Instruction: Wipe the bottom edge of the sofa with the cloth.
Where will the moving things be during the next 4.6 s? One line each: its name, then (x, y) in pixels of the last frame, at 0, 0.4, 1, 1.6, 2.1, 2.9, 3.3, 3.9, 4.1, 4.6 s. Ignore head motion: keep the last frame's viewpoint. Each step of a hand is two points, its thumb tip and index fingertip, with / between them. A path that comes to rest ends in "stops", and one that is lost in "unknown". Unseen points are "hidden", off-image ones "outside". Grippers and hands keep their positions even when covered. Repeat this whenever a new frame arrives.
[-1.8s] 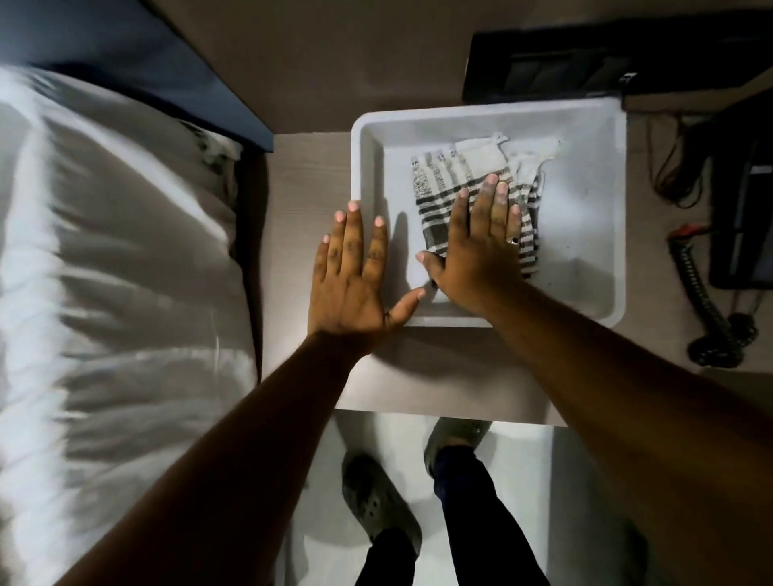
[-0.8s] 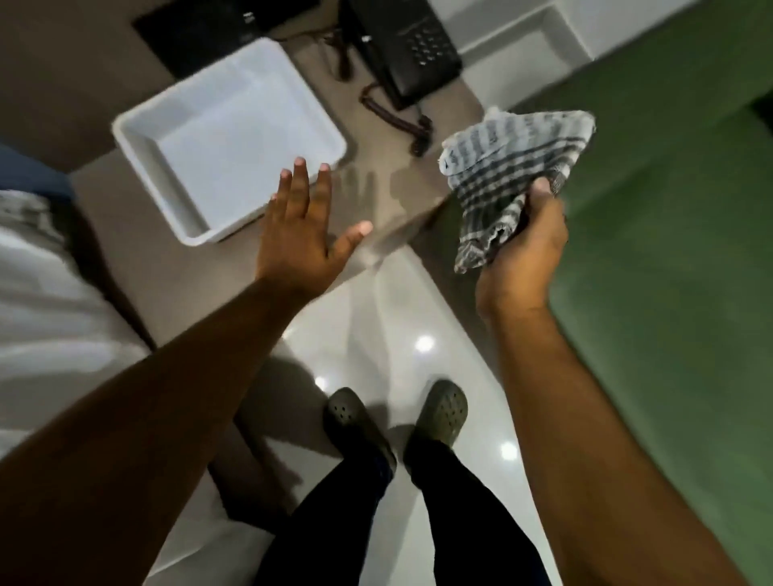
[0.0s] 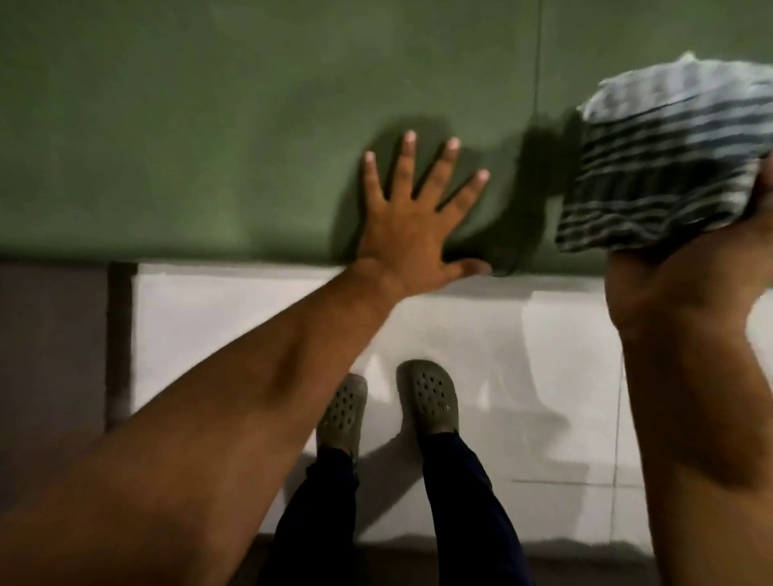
black and white checkered cloth: (664, 157) outside outside outside (767, 300) (759, 299) outside (767, 301) (681, 300) (643, 307)
left hand: (487, 257)/(473, 169) (585, 257)/(603, 169) outside outside outside outside outside outside outside outside
right hand: (736, 171)/(673, 143) outside outside outside (770, 294)/(744, 296) (757, 294)/(743, 292) outside (761, 290)/(746, 292) (670, 285)/(668, 290) (625, 282)/(632, 292)

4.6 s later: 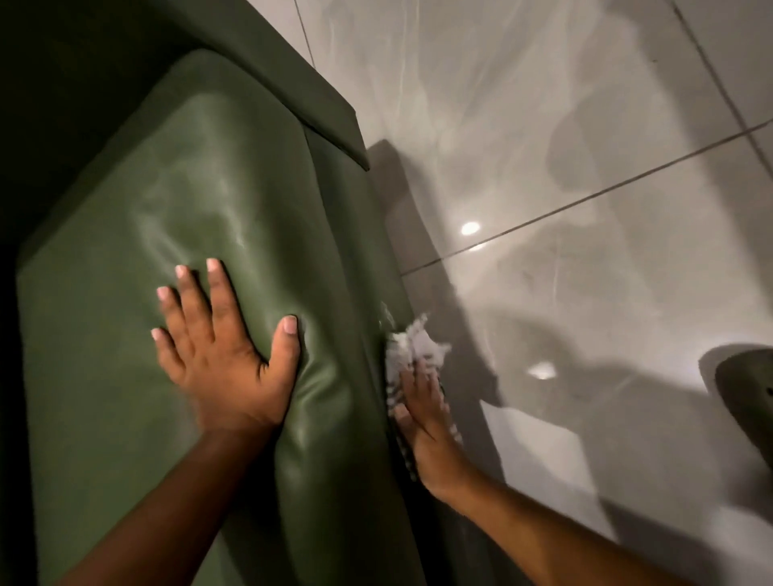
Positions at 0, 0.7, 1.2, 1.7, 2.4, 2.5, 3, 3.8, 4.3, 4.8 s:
black and white checkered cloth: (411, 375) (410, 350) (399, 287) (467, 498) (455, 439) (464, 479) (418, 459) (432, 518) (420, 467) (389, 348)
left hand: (286, 318)/(206, 265) (288, 313)/(204, 267) (287, 312)/(206, 265) outside/(251, 520) outside/(258, 552) outside/(259, 551) outside/(255, 551) outside/(252, 551) outside/(271, 521) (318, 302)/(242, 213)
right hand: (392, 396)/(405, 359) (395, 380)/(403, 343) (390, 302)/(400, 277) (463, 520)/(470, 482) (444, 460)/(450, 431) (457, 505)/(461, 471) (412, 499)/(412, 451) (424, 554)/(421, 498) (412, 514)/(406, 464) (376, 375)/(375, 334)

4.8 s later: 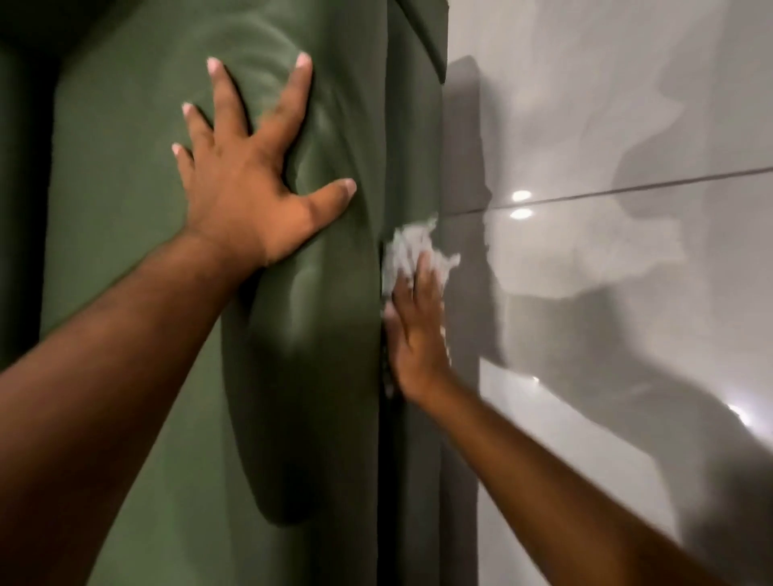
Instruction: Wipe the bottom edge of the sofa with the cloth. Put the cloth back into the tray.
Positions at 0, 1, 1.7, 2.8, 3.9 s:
black and white checkered cloth: (411, 272) (433, 102) outside hidden hidden
left hand: (354, 182)/(298, 54) (361, 157)/(296, 68) (18, 108)/(16, 50) unknown
right hand: (389, 294)/(400, 255) (406, 80)/(434, 89) unknown

